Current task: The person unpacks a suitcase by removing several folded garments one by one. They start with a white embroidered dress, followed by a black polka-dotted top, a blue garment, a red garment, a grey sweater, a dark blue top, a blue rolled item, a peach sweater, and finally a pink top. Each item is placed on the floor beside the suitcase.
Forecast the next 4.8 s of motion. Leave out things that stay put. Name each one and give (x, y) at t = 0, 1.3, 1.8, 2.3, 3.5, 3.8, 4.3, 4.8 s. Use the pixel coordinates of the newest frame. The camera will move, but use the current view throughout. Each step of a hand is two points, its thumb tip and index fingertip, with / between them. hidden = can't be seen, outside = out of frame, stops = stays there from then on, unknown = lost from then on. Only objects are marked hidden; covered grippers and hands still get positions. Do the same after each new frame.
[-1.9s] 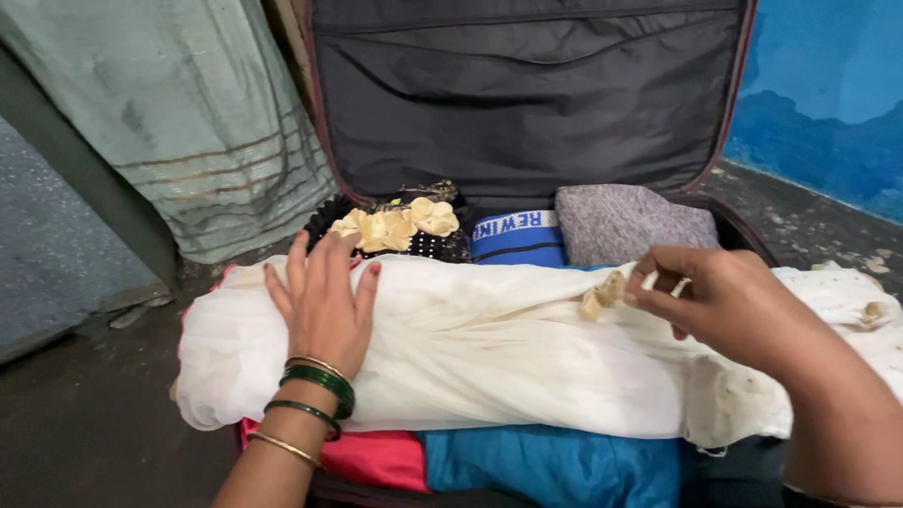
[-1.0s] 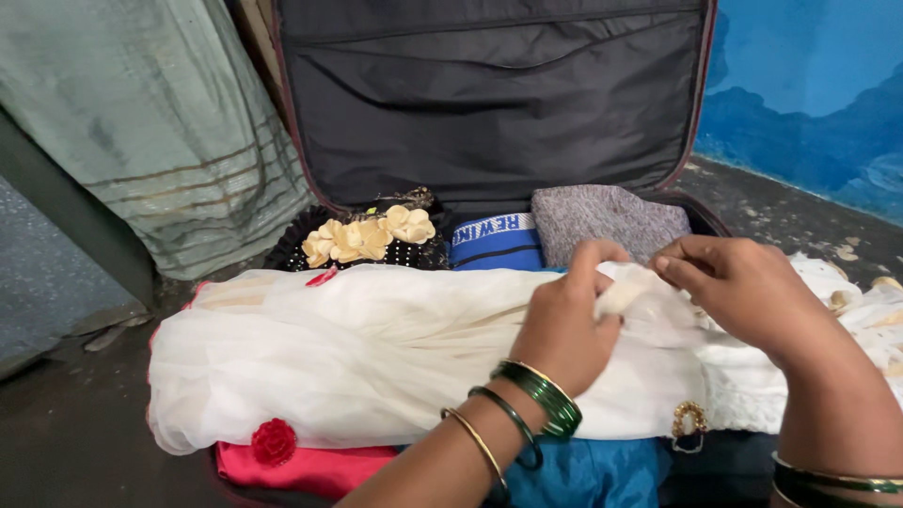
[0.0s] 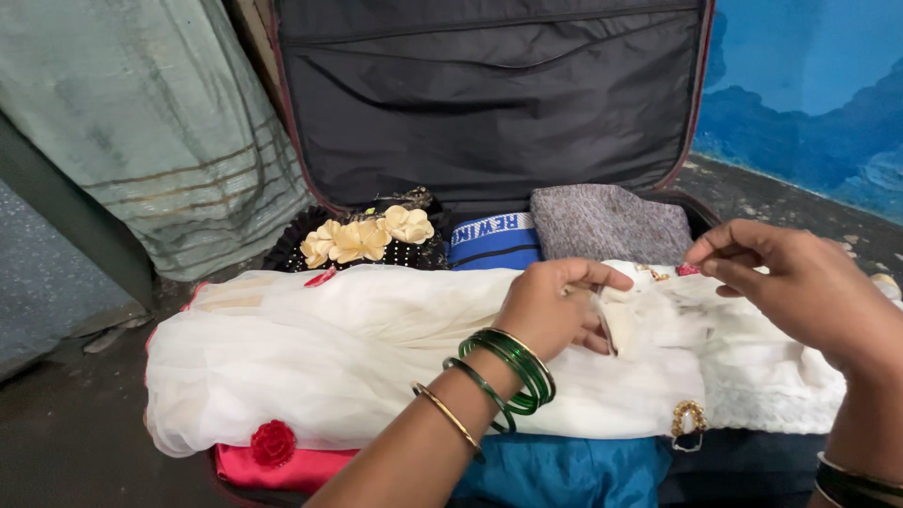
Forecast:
white embroidered dress: (501, 346) (504, 348) (506, 349) (506, 349) (499, 350) (497, 351) (497, 351) (453, 339)
left hand: (600, 313)/(629, 286) (605, 246)/(590, 222) (582, 275)/(564, 283) (564, 300)/(561, 268) (647, 368)/(621, 299) (644, 370)/(616, 301) (638, 374)/(610, 307) (431, 268)/(468, 274)
right hand: (700, 265)/(697, 260) (689, 264)/(694, 283) (729, 256)/(709, 270) (769, 255)/(744, 255) (862, 300)/(902, 267) (782, 291)/(813, 260) (838, 255)/(858, 260) (456, 435)/(420, 404)

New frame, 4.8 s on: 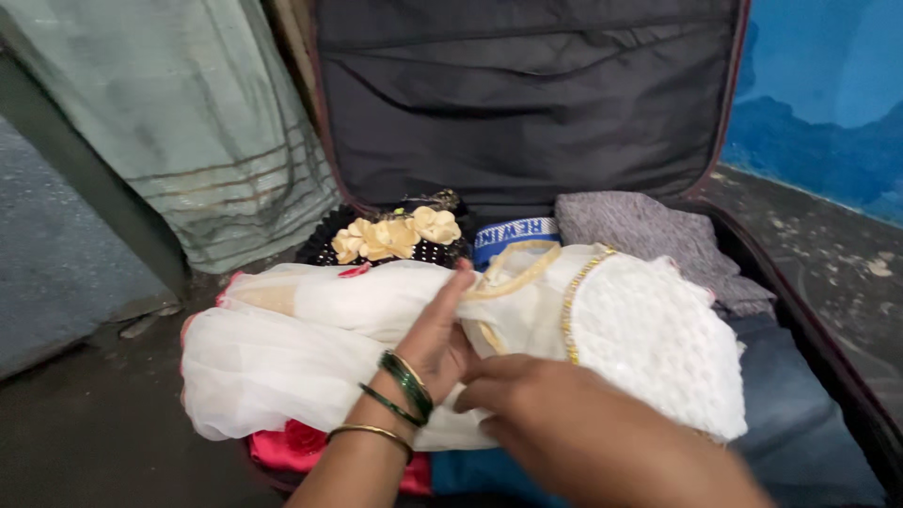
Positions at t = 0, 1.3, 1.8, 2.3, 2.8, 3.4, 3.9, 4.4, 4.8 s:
white embroidered dress: (487, 339) (494, 302) (371, 363) (375, 366) (498, 345) (483, 350) (489, 344) (483, 353) (484, 352)
left hand: (466, 268)/(499, 276) (426, 215)/(430, 123) (187, 357)/(182, 338) (329, 300)/(296, 259) (463, 310)/(439, 254) (462, 309)/(435, 251) (453, 304)/(427, 255) (454, 308)/(429, 260) (435, 326)/(420, 273)
right hand: (491, 432)/(456, 400) (646, 270)/(643, 230) (464, 360)/(451, 296) (484, 315)/(517, 246) (635, 302)/(653, 244) (576, 328)/(564, 267) (573, 331)/(564, 268) (580, 334)/(566, 273) (594, 326)/(579, 275)

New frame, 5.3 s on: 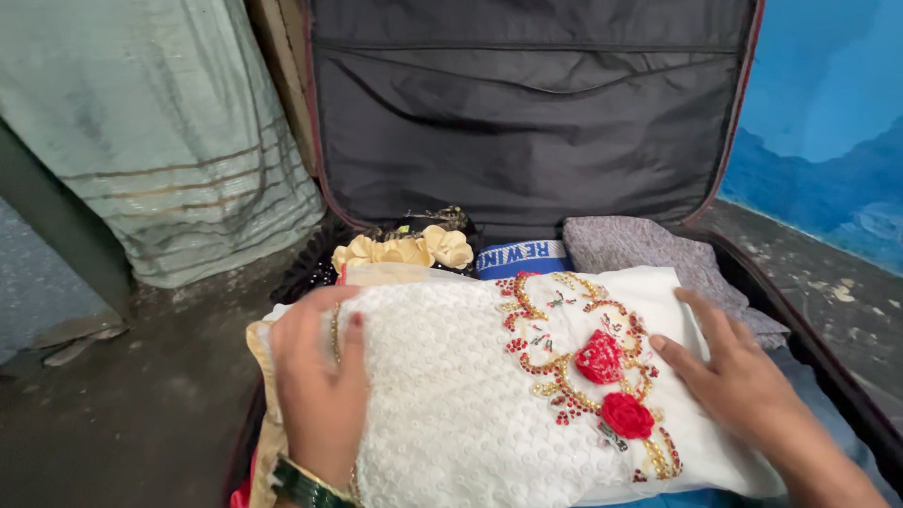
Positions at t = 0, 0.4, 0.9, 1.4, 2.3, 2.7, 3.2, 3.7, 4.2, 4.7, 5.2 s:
white embroidered dress: (508, 388) (525, 380) (534, 372) (430, 349) (387, 379) (388, 369) (260, 331) outside outside outside outside
black polka-dotted top with cream flowers: (395, 247) (395, 247) (395, 247) (395, 247) (395, 247) (395, 247) (395, 247) (395, 247) (395, 247) (395, 247) (390, 281)
left hand: (358, 325)/(348, 298) (520, 418)/(506, 316) (501, 387)/(484, 310) (241, 289)/(314, 239) (357, 330)/(342, 290) (367, 341)/(332, 301) (186, 346)/(170, 295) outside outside (334, 352)/(315, 297) (346, 351)/(317, 312)
right hand: (659, 341)/(687, 292) (692, 313)/(678, 335) (747, 303)/(696, 323) (492, 321)/(492, 269) (358, 419)/(341, 375) (415, 394)/(435, 370) (247, 454)/(269, 312) (25, 450)/(1, 362) outside (339, 358)/(329, 326) (404, 355)/(408, 279)

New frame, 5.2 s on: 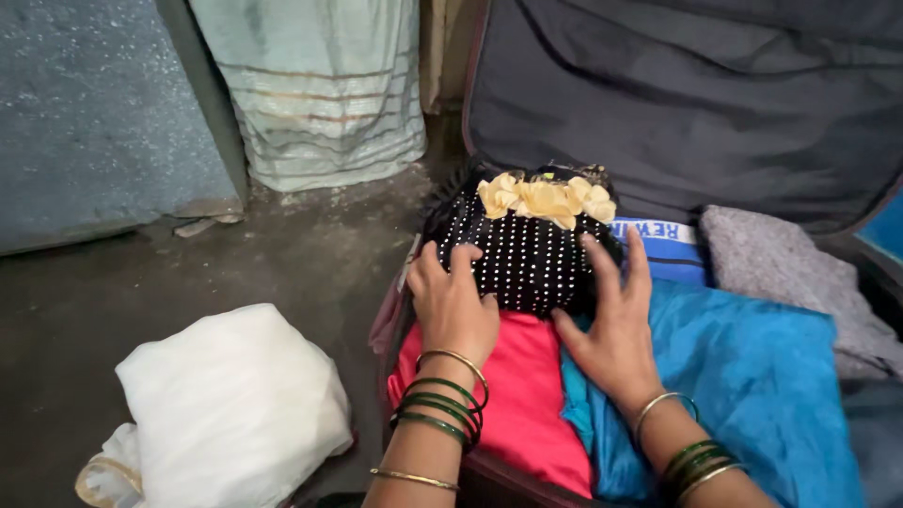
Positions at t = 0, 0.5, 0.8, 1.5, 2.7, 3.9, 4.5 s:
black polka-dotted top with cream flowers: (529, 240) (520, 208) (568, 303) (563, 258) (226, 396) stops
turquoise blue satin garment: (727, 388) (727, 388) (727, 388) (727, 388) (727, 388) (714, 415) (731, 428)
left hand: (488, 297)/(474, 252) (460, 253)/(507, 278) (467, 246)/(491, 249) (470, 248)/(474, 221) (237, 279)/(133, 240) (603, 356)/(592, 300) (650, 382)/(606, 312)
right hand: (553, 313)/(587, 239) (577, 238)/(578, 196) (674, 376)/(619, 329) (653, 228)/(606, 226) (314, 341)/(295, 286) (712, 347)/(740, 306) (745, 355)/(727, 346)

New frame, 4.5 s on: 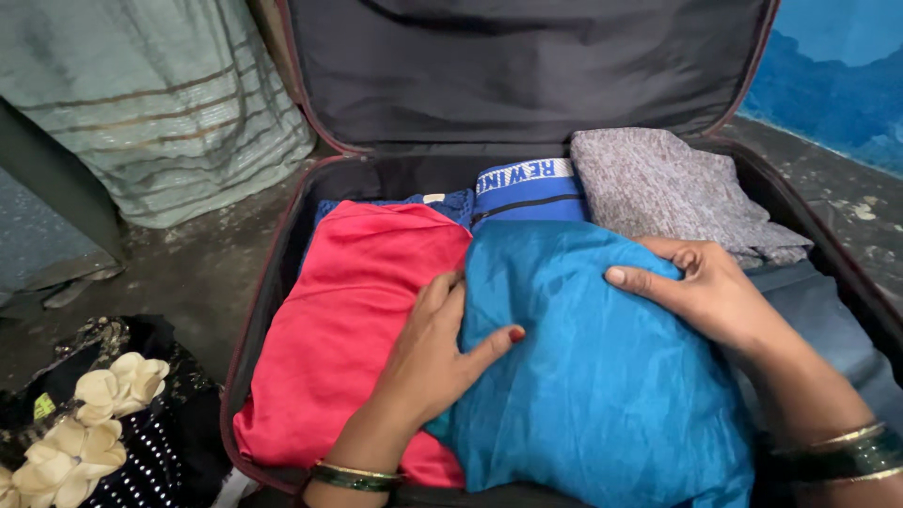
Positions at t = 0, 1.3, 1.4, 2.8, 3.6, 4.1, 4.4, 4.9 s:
turquoise blue satin garment: (593, 367) (542, 279) (410, 264) (31, 465) (19, 448) stops
red satin garment: (360, 332) (360, 332) (360, 332) (360, 332) (402, 339) (408, 334) (416, 341) (421, 356)
left hand: (520, 335)/(474, 269) (400, 253)/(414, 220) (290, 215)/(303, 182) (90, 312)/(8, 284) (380, 303)/(328, 269) (340, 285)/(304, 279) (325, 295)/(308, 272) (349, 321)/(354, 290)
right hand: (615, 280)/(606, 273) (672, 169)/(623, 161) (583, 110)/(544, 98) (182, 407)/(168, 367) (452, 352)/(486, 275) (445, 363)/(491, 282) (496, 327)/(518, 271) (493, 311)/(522, 276)

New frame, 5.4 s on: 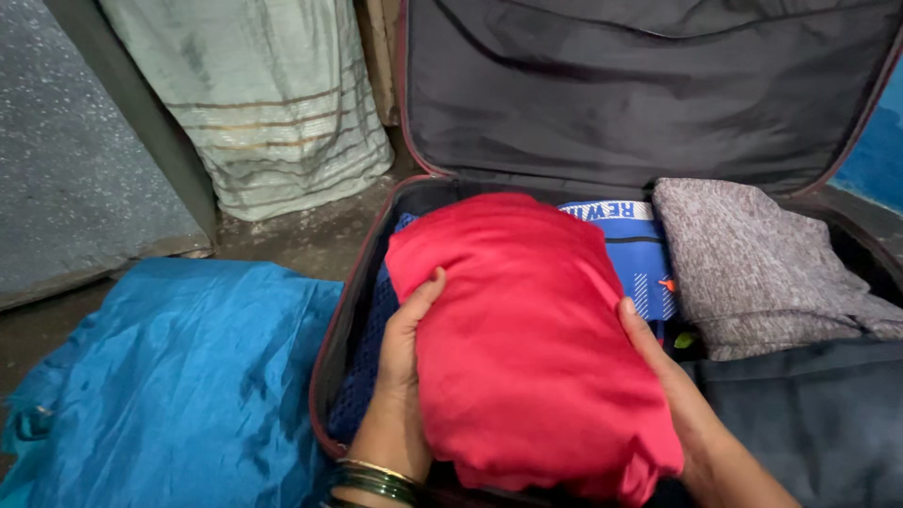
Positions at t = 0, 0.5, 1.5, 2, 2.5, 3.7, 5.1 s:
red satin garment: (529, 346) (570, 345) (523, 276) (190, 282) (219, 347) (213, 373) (213, 373)
left hand: (437, 276)/(464, 265) (476, 293)/(465, 276) (365, 216)/(368, 164) (66, 300)/(23, 271) (51, 288)/(24, 268) (512, 435)/(528, 364) (525, 403)/(526, 362)
right hand: (625, 311)/(569, 326) (657, 328)/(616, 318) (595, 231)/(559, 234) (267, 256)/(232, 266) (258, 343)/(281, 299) (586, 368)/(575, 348) (595, 361)/(601, 337)

